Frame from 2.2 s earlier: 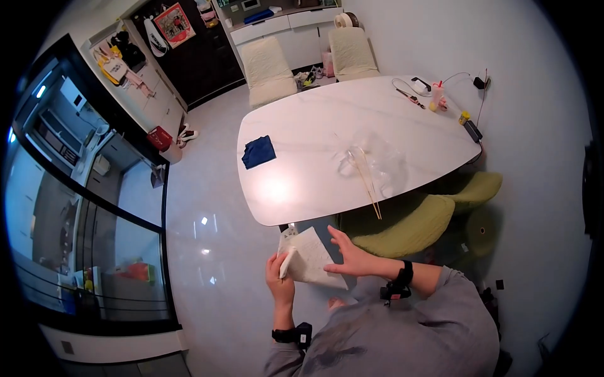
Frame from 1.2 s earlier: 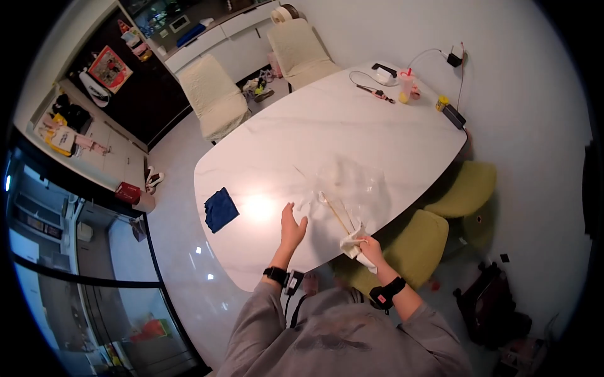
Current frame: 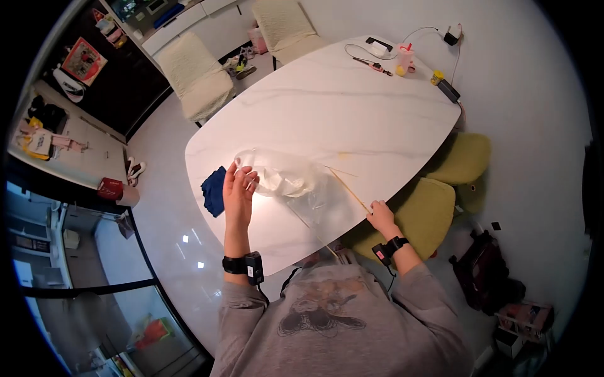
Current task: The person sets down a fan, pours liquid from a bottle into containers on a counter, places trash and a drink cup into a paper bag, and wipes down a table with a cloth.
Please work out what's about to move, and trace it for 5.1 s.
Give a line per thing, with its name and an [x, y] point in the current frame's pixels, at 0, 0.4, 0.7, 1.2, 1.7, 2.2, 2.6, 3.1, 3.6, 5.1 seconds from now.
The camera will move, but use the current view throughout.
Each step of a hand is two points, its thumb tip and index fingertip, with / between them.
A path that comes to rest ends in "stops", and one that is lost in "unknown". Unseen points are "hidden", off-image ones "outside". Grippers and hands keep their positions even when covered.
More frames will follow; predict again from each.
white paper tissue: [281, 182] [252, 199] [254, 200] [255, 199] [265, 211] [239, 293] [186, 328] [155, 294] [138, 271] [91, 190]
clear plastic bag: [288, 181] [256, 201] [257, 203] [260, 204] [270, 211] [237, 283] [206, 318] [192, 322] [158, 272] [100, 194]
wooden skewers: [350, 190] [338, 188] [315, 164] [319, 154] [309, 212] [289, 270] [227, 304] [201, 309] [160, 265] hidden
left hand: [241, 173]/[239, 162] [229, 212]/[227, 203] [231, 222]/[228, 214] [242, 224]/[241, 215] [248, 232]/[242, 220] [217, 315]/[203, 305] [206, 354]/[196, 344] [167, 352]/[161, 343] [125, 306]/[126, 301] [95, 204]/[95, 201]
right hand: [369, 211]/[372, 206] [363, 204]/[362, 199] [342, 175]/[342, 171] [341, 180]/[338, 173] [343, 230]/[339, 230] [310, 268]/[310, 264] [239, 309]/[223, 299] [198, 314]/[190, 301] [154, 270]/[154, 267] [97, 199]/[98, 201]

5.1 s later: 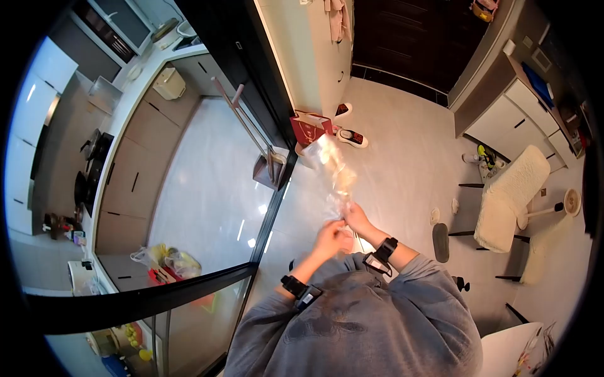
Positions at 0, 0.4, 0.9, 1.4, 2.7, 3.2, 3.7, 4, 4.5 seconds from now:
white paper tissue: [335, 165] [303, 153] [286, 127] [303, 138] [322, 125] [350, 124] [334, 126] [329, 137] hidden
clear plastic bag: [333, 174] [308, 156] [300, 134] [307, 139] [322, 126] [350, 124] [337, 127] [333, 136] [317, 112]
left hand: [343, 233]/[341, 219] [308, 154]/[314, 156] [291, 127]/[300, 131] [314, 137]/[316, 140] [330, 144]/[333, 144] [306, 136]/[306, 144] [312, 139]/[310, 143] [312, 144]/[300, 135] [316, 152]/[310, 135]
right hand: [341, 210]/[337, 208] [333, 185]/[329, 184] [328, 144]/[331, 128] [307, 126]/[319, 109] [322, 124]/[328, 120] [355, 131]/[361, 126] [349, 131]/[351, 128] [341, 139]/[339, 134] [319, 131]/[314, 128]

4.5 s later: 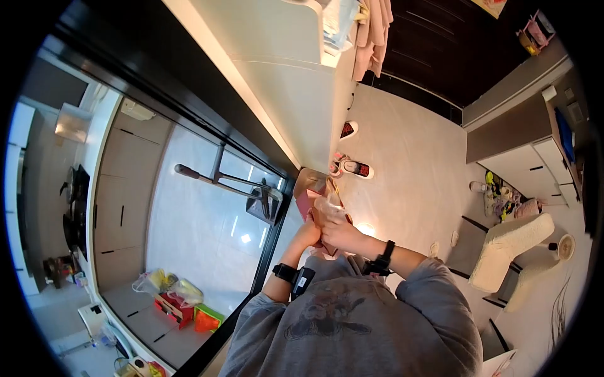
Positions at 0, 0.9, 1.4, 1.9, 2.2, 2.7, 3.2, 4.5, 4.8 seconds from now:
clear plastic bag: [328, 207] [320, 209] hidden hidden hidden hidden [309, 214] [300, 231] [337, 249]
red paper bag: [319, 207] [323, 214] [325, 221] [336, 234] [341, 245] [325, 239] [309, 233] [302, 235] [341, 257]
left hand: [322, 237]/[315, 211] [301, 226]/[301, 214] [317, 237]/[308, 218] [318, 243]/[313, 226] [323, 252]/[319, 237] [293, 244]/[301, 231] [298, 249]/[296, 241] [292, 250]/[294, 241] [322, 259]/[321, 239]
right hand: [330, 240]/[324, 233] [351, 205]/[352, 197] [337, 237]/[339, 237] [338, 229]/[334, 229] [343, 237]/[345, 234] [334, 249]/[334, 248] [323, 247]/[318, 244] [317, 259]/[319, 255] [343, 283]/[349, 282]

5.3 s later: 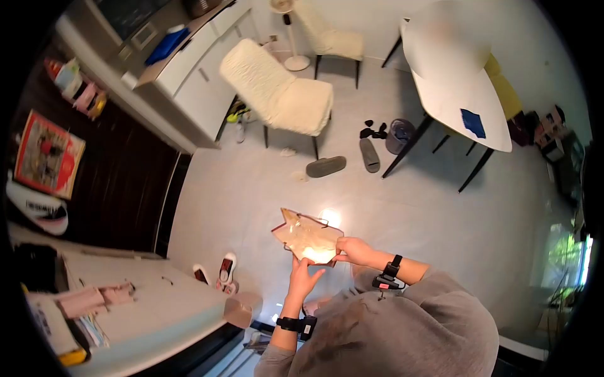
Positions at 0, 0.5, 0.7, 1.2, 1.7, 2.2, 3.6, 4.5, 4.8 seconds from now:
clear plastic bag: [308, 237] [361, 147] [367, 123] [393, 97] [400, 96] [403, 96] [407, 87] [387, 65] [385, 59]
red paper bag: [310, 238] [366, 156] [370, 129] [395, 103] [400, 98] [402, 98] [406, 90] [386, 66] [384, 61]
blue cloth: [473, 123] [473, 123] [473, 123] [473, 123] [474, 125] [428, 105] [435, 114] [442, 105] [438, 91]
left hand: [323, 269]/[311, 263] [359, 172]/[351, 167] [364, 146]/[357, 140] [387, 110]/[383, 103] [396, 106]/[393, 98] [398, 104]/[397, 97] [399, 96]/[399, 90] [379, 72]/[377, 67] [378, 66]/[377, 62]
right hand: [337, 260]/[340, 254] [399, 166]/[399, 153] [416, 143]/[417, 132] [463, 120]/[469, 118] [463, 116]/[471, 116] [428, 104]/[429, 99] [437, 113]/[438, 106] [432, 95]/[441, 93] [428, 81]/[436, 79]

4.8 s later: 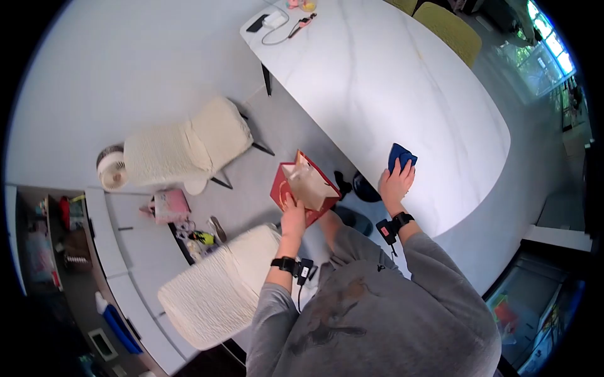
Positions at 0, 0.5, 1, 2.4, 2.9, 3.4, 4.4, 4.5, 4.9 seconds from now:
red paper bag: [305, 188] [279, 117] [257, 85] [231, 67] [197, 86] [183, 137] [173, 117] stops
blue cloth: [402, 157] [308, 86] [377, 95] [276, 54] [326, 67] stops
left hand: [308, 211]/[299, 202] [283, 142]/[277, 139] [254, 107]/[251, 101] [228, 91]/[223, 87] [200, 108]/[195, 107] [188, 156]/[187, 152] [200, 98]/[194, 89] [211, 83]/[205, 72] [249, 48]/[246, 38]
right hand: [388, 170]/[399, 157] [298, 100]/[305, 86] [364, 102]/[373, 91] [279, 50]/[273, 42] [276, 57]/[278, 47] [226, 90]/[225, 86] [228, 75]/[228, 72] [240, 69]/[241, 66] [279, 48]/[281, 46]

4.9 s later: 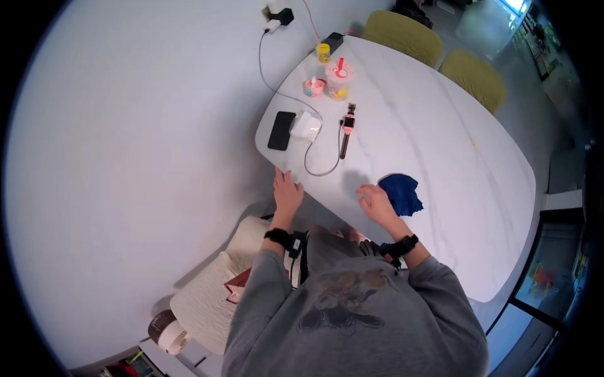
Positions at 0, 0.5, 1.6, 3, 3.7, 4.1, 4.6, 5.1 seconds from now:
black smartphone: [281, 130] [282, 125] [274, 122] [272, 107] [270, 99] [266, 102] stops
white tissue pack: [306, 126] [306, 126] [285, 139] [289, 131] [289, 131] [289, 131] [289, 131] hidden
pink smartwatch: [348, 123] [348, 123] [348, 123] [299, 125] [299, 126] [306, 130] [307, 126] [330, 113]
black charging cable: [316, 113] [316, 113] [316, 113] [316, 113] [316, 113] [295, 111] [297, 115] [307, 89]
left hand: [298, 185]/[288, 170] [289, 147]/[274, 133] [271, 138]/[267, 125] [285, 126]/[286, 111] [276, 127]/[277, 117] [272, 158]/[267, 158] [282, 160]/[274, 165] [271, 111]/[271, 109]
right hand: [361, 199]/[359, 193] [340, 166]/[340, 162] [278, 140]/[285, 131] [291, 122]/[295, 121] [293, 128]/[304, 117] [300, 130]/[310, 119] [299, 127]/[305, 121] [315, 115]/[330, 99]

